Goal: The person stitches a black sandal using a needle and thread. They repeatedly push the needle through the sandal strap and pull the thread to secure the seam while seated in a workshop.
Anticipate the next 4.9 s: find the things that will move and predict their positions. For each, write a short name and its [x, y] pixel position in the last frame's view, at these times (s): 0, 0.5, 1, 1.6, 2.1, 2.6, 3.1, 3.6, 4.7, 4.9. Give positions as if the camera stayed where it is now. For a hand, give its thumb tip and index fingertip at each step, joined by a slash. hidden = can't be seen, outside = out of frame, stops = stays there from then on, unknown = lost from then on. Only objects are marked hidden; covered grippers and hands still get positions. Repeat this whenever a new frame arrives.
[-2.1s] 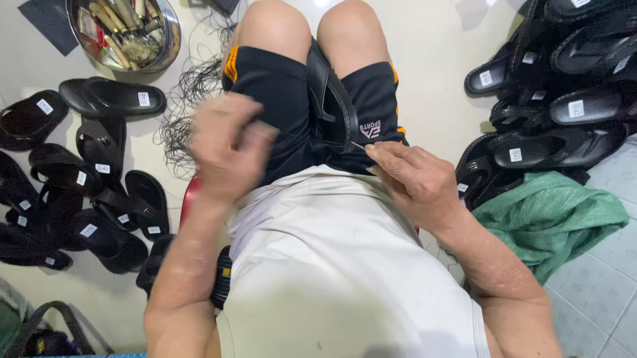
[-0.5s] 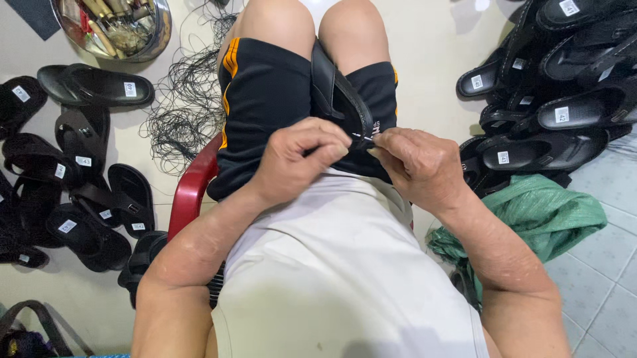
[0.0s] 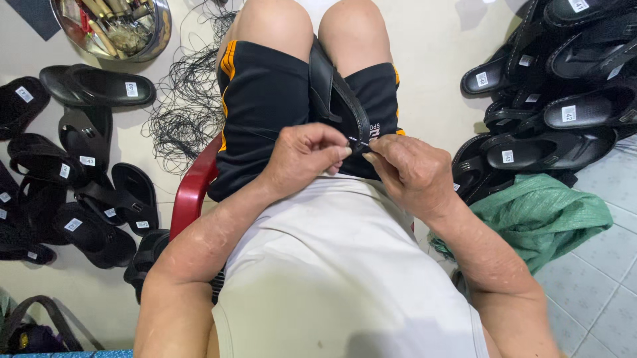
stitching awl: [374, 148] [385, 176] [375, 155] [363, 145] [371, 153] [386, 179] [404, 180] [429, 143] [472, 130] [411, 139]
black stitching thread: [351, 146] [356, 158] [351, 150] [350, 145] [352, 155] [359, 162] [361, 162] [356, 162] [379, 139] [359, 134]
left hand: [346, 152]/[347, 143] [341, 151]/[341, 138] [344, 151]/[343, 136] [347, 148]/[344, 134] [343, 164]/[345, 149] [333, 150]/[333, 137] [346, 142]/[349, 147] [332, 162]/[332, 167] [303, 149]/[282, 100] [274, 157]/[312, 170]
right hand: [370, 151]/[371, 145] [382, 183]/[382, 171] [376, 161]/[374, 158] [371, 155]/[366, 151] [375, 164]/[375, 158] [364, 170]/[379, 152] [375, 196]/[383, 202] [394, 166]/[381, 156] [447, 125]/[442, 130] [392, 139]/[371, 125]

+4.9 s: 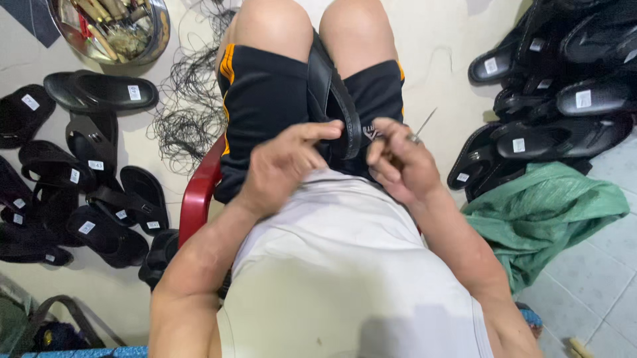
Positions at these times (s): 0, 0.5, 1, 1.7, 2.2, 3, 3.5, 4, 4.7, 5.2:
stitching awl: [416, 136] [419, 133] [378, 152] [381, 149] [371, 143] [370, 146] [388, 170] [385, 173] [418, 135] [522, 54]
black stitching thread: [362, 133] [357, 133] [253, 135] [273, 138] [273, 138] [336, 134] [360, 156] [351, 157] [353, 155] [396, 115]
left hand: [274, 164]/[315, 174] [330, 108]/[333, 126] [147, 115]/[144, 116] [359, 152]/[352, 127] [357, 151]/[354, 127] [326, 131]/[334, 121] [347, 156]/[348, 145] [332, 152]/[335, 145] [332, 152]/[331, 162] [319, 140]/[314, 162]
right hand: [397, 137]/[374, 123] [389, 144]/[391, 162] [383, 165]/[379, 147] [395, 162]/[382, 157] [387, 153]/[372, 153] [378, 149]/[368, 144] [389, 178]/[390, 169] [363, 157]/[362, 156] [385, 161]/[371, 152] [483, 44]/[492, 50]

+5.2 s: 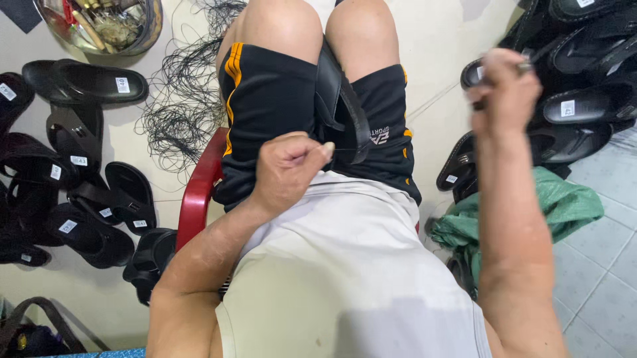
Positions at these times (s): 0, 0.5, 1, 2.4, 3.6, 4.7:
black sandal: [342, 101] [342, 101] [342, 101] [342, 101] [328, 129] [332, 138]
stitching awl: [522, 67] [560, 117] [422, 137] [410, 182] [366, 194] [362, 185]
black stitching thread: [403, 121] [416, 141] [364, 146] [361, 165] hidden [296, 181]
left hand: [331, 145]/[324, 167] [306, 151]/[278, 106] [332, 126]/[334, 144] [341, 166]/[346, 170] [347, 192]/[343, 170] [265, 176]/[222, 131]
right hand: [485, 55]/[494, 61] [538, 101]/[533, 112] [404, 148]/[390, 165] [380, 171]/[380, 182] [375, 203]/[365, 199] [363, 190]/[366, 189]

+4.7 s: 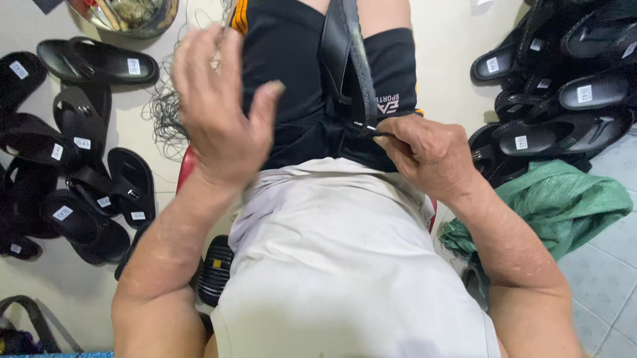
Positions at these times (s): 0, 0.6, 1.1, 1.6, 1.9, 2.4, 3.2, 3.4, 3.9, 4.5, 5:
stitching awl: [378, 130] [380, 131] [379, 137] [406, 176] [392, 157] [450, 140] [602, 89] [616, 113] [431, 112] [425, 127] [378, 133]
black stitching thread: [309, 114] [360, 124] [356, 135] [370, 156] [363, 141] [372, 143] [422, 113] [421, 125] [371, 124] [372, 137] [299, 119]
left hand: [276, 84]/[232, 32] [352, 137]/[352, 142] [350, 141]/[354, 134] [342, 120]/[342, 107] [350, 128]/[351, 129] [346, 143]/[344, 144] [290, 101]/[268, 133] [210, 79]/[213, 92] [323, 100]/[329, 120] [365, 137]/[364, 145] [251, 87]/[248, 76]
right hand: [380, 137]/[383, 134] [385, 138]/[378, 129] [377, 144]/[377, 134] [379, 177]/[396, 161] [362, 147]/[367, 145] [412, 151]/[399, 146] [588, 75]/[593, 86] [618, 103]/[606, 113] [415, 115]/[390, 129] [390, 130]/[391, 138] [381, 142]/[379, 132]

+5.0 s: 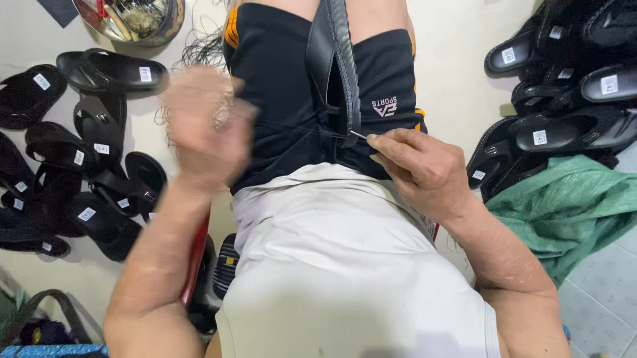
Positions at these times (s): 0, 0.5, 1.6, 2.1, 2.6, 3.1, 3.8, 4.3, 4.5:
stitching awl: [372, 140] [383, 138] [378, 133] [376, 134] [375, 135] [376, 132] [397, 154] [451, 141] [440, 119]
black stitching thread: [294, 127] [275, 127] [349, 133] [357, 140] [357, 135] [359, 140] [361, 140] [372, 143] [364, 140]
left hand: [243, 99]/[240, 89] [363, 142]/[357, 117] [340, 144]/[344, 147] [349, 148]/[354, 142] [352, 139]/[352, 126] [346, 147]/[349, 134] [337, 132]/[341, 125] [345, 136]/[342, 141] [341, 137]/[340, 143]
right hand: [376, 149]/[372, 140] [397, 145]/[382, 144] [384, 135]/[378, 133] [383, 140]/[379, 134] [381, 142]/[381, 139] [380, 138]/[382, 136] [368, 144]/[379, 130] [413, 151]/[398, 148] [400, 141]/[382, 134]

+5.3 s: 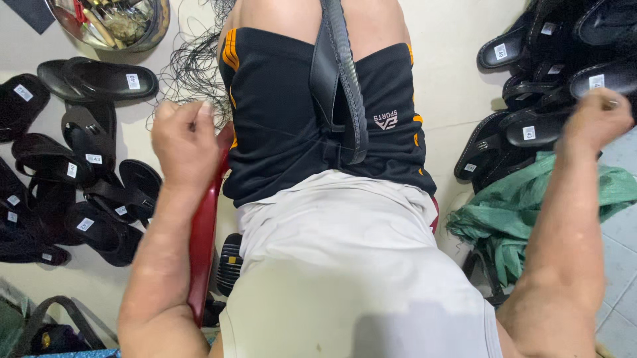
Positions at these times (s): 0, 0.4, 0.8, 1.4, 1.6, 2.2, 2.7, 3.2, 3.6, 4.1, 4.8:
stitching awl: [609, 103] [422, 135] [415, 134] [387, 151] [375, 154] [387, 149] [365, 143] [378, 144] [374, 141] [415, 179] [423, 184]
black stitching thread: [398, 139] [366, 139] [352, 162] [267, 140] [296, 144] [272, 140] [272, 140] [352, 144] [352, 144] [379, 165] [371, 163]
left hand: [206, 107]/[208, 106] [324, 152]/[334, 166] [324, 151]/[325, 168] [135, 119]/[134, 124] [240, 125]/[242, 126] [361, 157]/[357, 128] [350, 149]/[351, 123] [338, 154]/[340, 159] [342, 150]/[342, 136] [352, 138]/[352, 128] [348, 134]/[351, 142]
right hand: [594, 93]/[595, 84] [407, 136]/[383, 124] [384, 143]/[391, 159] [393, 161]/[389, 145] [384, 164]/[375, 155] [405, 163]/[386, 154] [371, 142]/[358, 146] [384, 146]/[379, 143] [381, 147]/[375, 140] [406, 186]/[409, 173] [386, 191]/[392, 190]

